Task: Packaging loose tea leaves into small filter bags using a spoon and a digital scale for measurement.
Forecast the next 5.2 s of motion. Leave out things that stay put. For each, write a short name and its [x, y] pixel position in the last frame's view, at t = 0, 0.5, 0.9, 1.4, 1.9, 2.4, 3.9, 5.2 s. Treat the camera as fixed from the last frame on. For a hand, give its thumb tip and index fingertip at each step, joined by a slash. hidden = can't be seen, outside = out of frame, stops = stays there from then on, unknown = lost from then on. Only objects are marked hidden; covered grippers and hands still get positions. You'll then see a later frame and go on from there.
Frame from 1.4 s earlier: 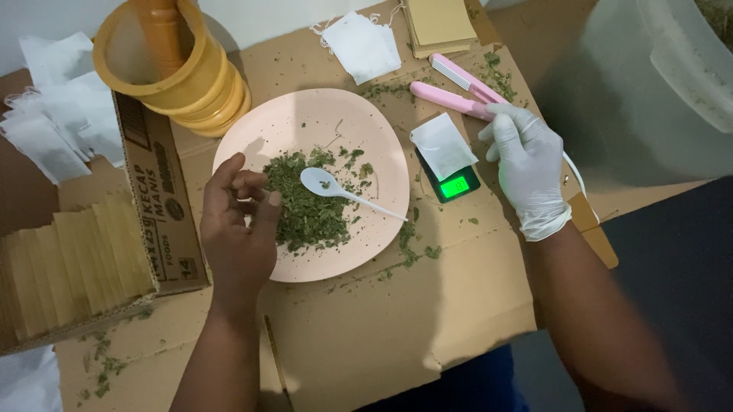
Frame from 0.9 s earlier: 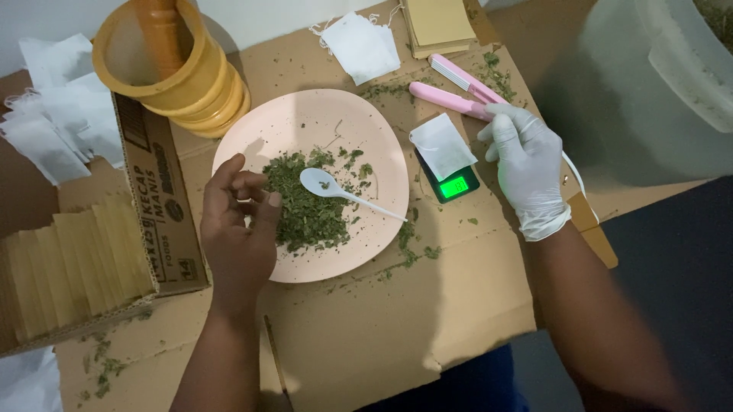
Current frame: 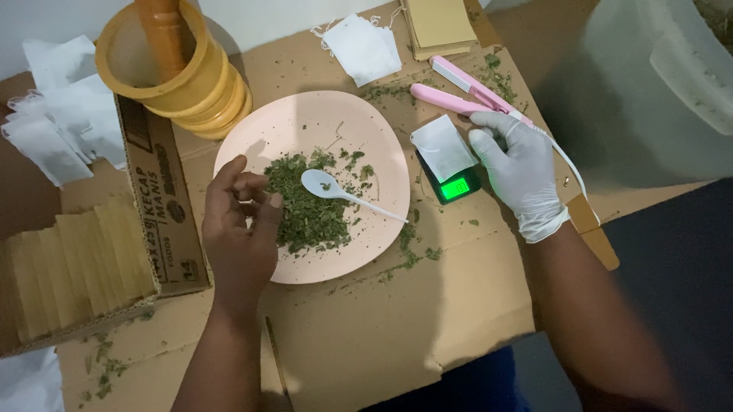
white filter bag: [443, 148] [443, 148] [449, 144] [414, 127] [249, 160] [236, 166] [285, 190] [297, 180]
white plastic spoon: [344, 195] [344, 195] [344, 195] [344, 195] [344, 195] [351, 190] [324, 140] [335, 161]
left hand: [269, 198]/[243, 162] [270, 197]/[240, 160] [275, 197]/[245, 161] [284, 199]/[261, 164] [268, 188]/[259, 161] [237, 179]/[234, 166] [273, 195]/[268, 208] [281, 203]/[257, 165]
right hand: [473, 130]/[471, 112] [464, 143]/[471, 119] [471, 138]/[472, 112] [447, 126]/[452, 98] [283, 161]/[288, 135] [356, 209]/[355, 189] [341, 128]/[317, 126] [346, 143]/[366, 180]

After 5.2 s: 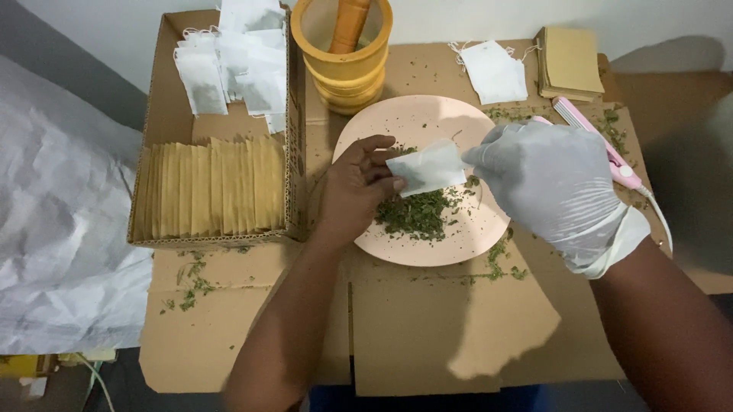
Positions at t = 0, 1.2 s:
left hand: [402, 184]/[392, 144] [400, 178]/[402, 161]
right hand: [494, 147]/[503, 184] [474, 173]/[467, 159]

